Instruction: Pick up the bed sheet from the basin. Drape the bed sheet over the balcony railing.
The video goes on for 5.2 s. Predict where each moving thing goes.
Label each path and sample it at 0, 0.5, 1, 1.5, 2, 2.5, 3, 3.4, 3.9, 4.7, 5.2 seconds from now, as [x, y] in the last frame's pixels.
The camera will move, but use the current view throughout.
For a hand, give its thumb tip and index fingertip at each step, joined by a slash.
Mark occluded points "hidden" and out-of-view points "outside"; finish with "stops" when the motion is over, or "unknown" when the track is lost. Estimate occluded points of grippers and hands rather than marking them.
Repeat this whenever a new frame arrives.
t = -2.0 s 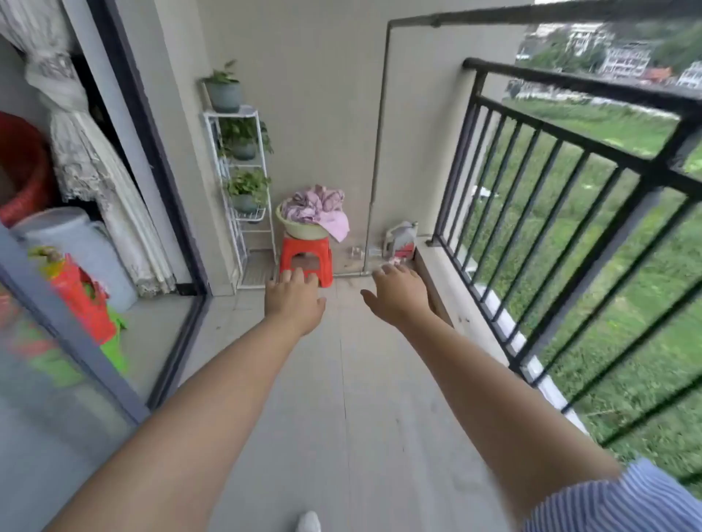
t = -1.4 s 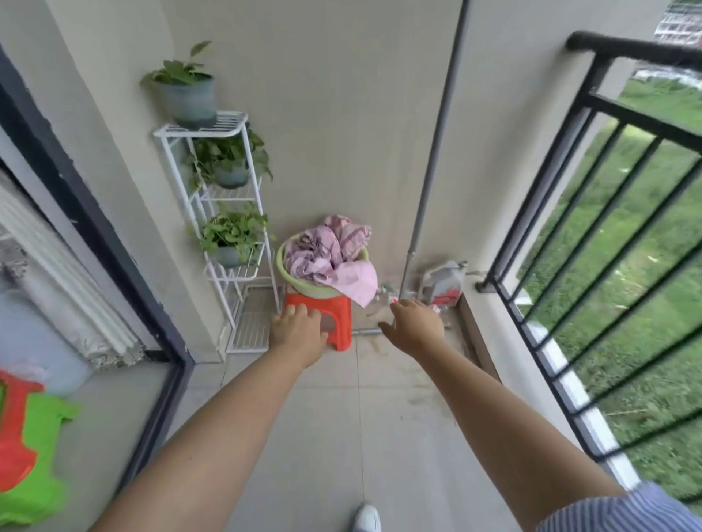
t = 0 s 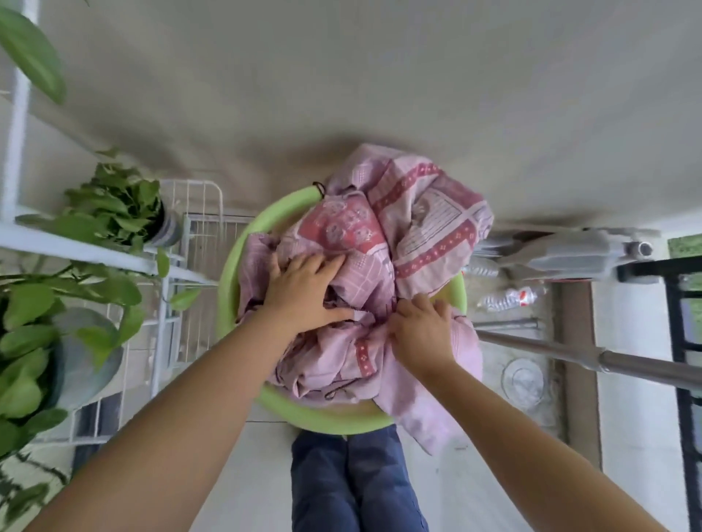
pink patterned bed sheet: [367, 280] [370, 269] [361, 263] hidden hidden hidden hidden hidden hidden hidden hidden
left hand: [355, 312]/[342, 246] [315, 361]/[322, 312] [241, 321]/[278, 256] unknown
right hand: [402, 330]/[401, 337] [400, 286]/[396, 287] [467, 270]/[469, 276] unknown

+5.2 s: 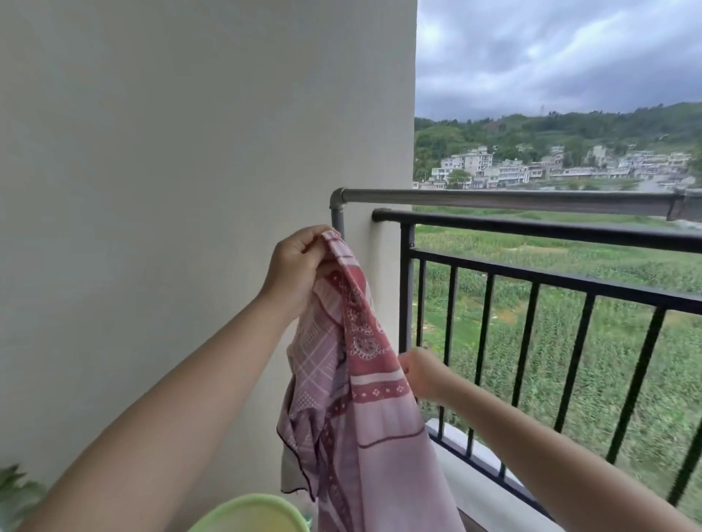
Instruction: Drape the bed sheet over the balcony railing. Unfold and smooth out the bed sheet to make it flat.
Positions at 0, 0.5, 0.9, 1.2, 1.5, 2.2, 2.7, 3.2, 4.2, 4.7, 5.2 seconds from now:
pink patterned bed sheet: [356, 400] [328, 456] [353, 457] [300, 438] [284, 476] [443, 422] [415, 353] [420, 381] [446, 338] [387, 248] [401, 257]
left hand: [330, 242]/[343, 236] [258, 357]/[252, 366] [328, 327]/[346, 322] [295, 294]/[297, 299] [242, 304]/[244, 314] [425, 360]/[419, 375] [391, 217]/[400, 215] [397, 321]/[405, 297] [353, 258]/[357, 265] [319, 168]/[296, 122] [321, 180]/[312, 190]
right hand: [397, 379]/[395, 395] [386, 303]/[377, 304] [390, 309]/[383, 308] [366, 400]/[348, 374] [324, 422]/[324, 426] [469, 284]/[459, 279] [436, 307]/[423, 294] [461, 238]/[446, 238] [574, 127]/[558, 117] [469, 163]/[500, 104] [462, 160]/[493, 106]

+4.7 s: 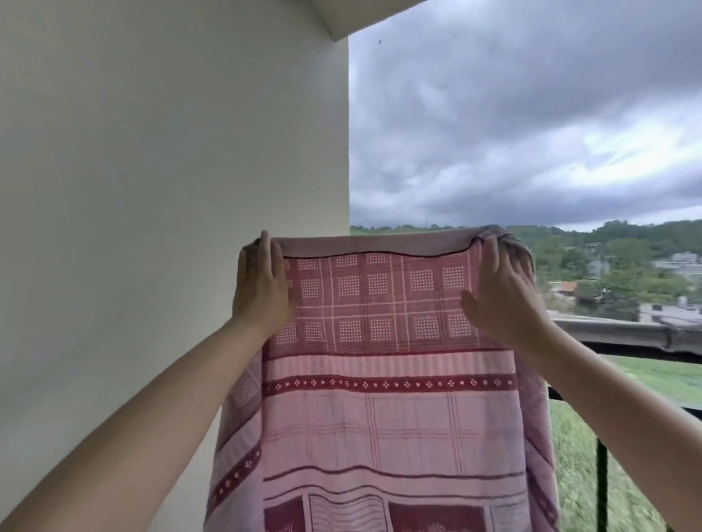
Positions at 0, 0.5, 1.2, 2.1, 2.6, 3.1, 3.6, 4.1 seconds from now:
pink patterned bed sheet: [384, 384] [391, 389] [374, 375] [454, 379] [423, 388] [418, 372] [442, 377] [444, 399]
left hand: [292, 285]/[269, 237] [288, 296]/[278, 309] [294, 294]/[274, 264] [377, 303]/[373, 301] [351, 320]/[346, 314] [324, 268]/[322, 271] [381, 310]/[376, 317] [355, 320]/[354, 305]
right hand: [464, 288]/[488, 237] [444, 281]/[467, 235] [449, 270]/[507, 208] [488, 304]/[503, 300] [436, 322]/[428, 314] [440, 271]/[446, 268] [468, 311]/[478, 314] [420, 303]/[430, 303]

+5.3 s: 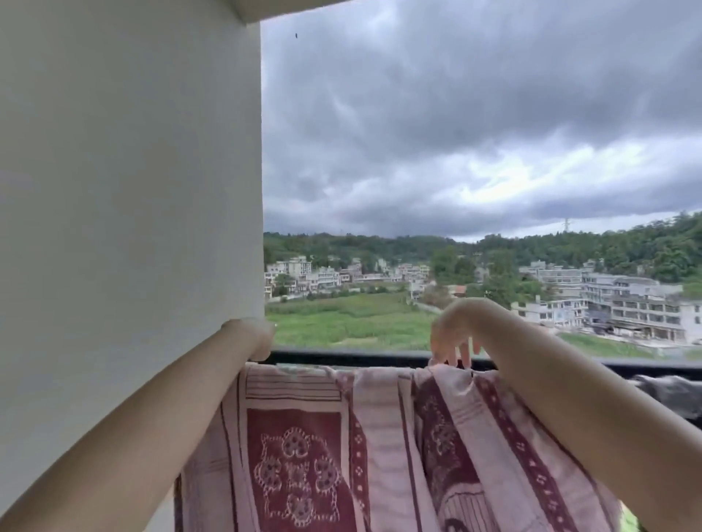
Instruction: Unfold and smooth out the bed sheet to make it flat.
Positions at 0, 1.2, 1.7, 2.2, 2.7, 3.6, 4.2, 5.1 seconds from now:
pink patterned bed sheet: [389, 450] outside [540, 433] [629, 506] outside [603, 349] [660, 479] [657, 417]
left hand: [257, 343]/[257, 342] [580, 396]/[515, 341] [547, 348]/[541, 360] outside/[652, 383] [662, 383]/[633, 382] [576, 217]/[553, 227] [645, 295]/[623, 299] [664, 299]/[651, 294]
right hand: [433, 365]/[442, 362] outside [596, 263]/[624, 270] outside outside [681, 193]/[664, 182] outside outside

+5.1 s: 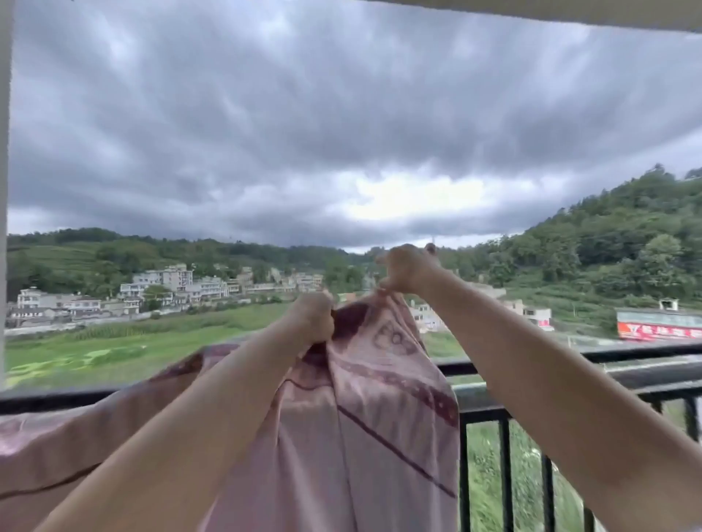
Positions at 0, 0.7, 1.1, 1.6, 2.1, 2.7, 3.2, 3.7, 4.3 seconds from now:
pink patterned bed sheet: [307, 433] outside [347, 515] [384, 428] [466, 531] outside outside [526, 466] [629, 491]
left hand: [327, 316]/[329, 311] [409, 418]/[422, 393] [393, 374]/[367, 372] [369, 321]/[366, 322] [526, 402]/[472, 394] [539, 414]/[520, 418] [543, 387]/[571, 404] [528, 338]/[525, 337] [567, 324]/[583, 350]
right hand: [379, 270]/[379, 262] [426, 483]/[425, 492] [518, 273]/[510, 284] [467, 267]/[461, 265] [461, 326]/[460, 327] [578, 394]/[560, 393] [534, 338]/[519, 343] [554, 330]/[529, 324] [625, 319]/[603, 323]

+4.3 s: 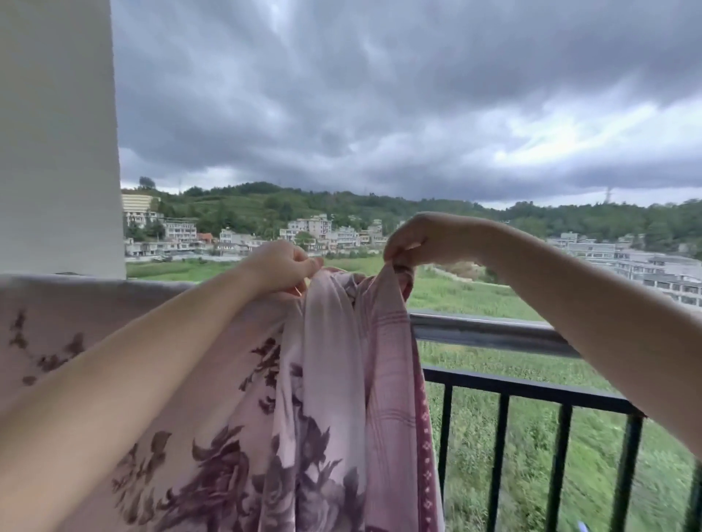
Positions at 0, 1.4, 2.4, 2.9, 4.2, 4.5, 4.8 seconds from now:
pink patterned bed sheet: [247, 406] [508, 511] outside [677, 405] outside outside outside
left hand: [324, 255]/[301, 279] [640, 361]/[561, 328] outside [682, 289]/[654, 284] outside outside outside
right hand: [395, 257]/[379, 260] outside outside outside outside outside outside

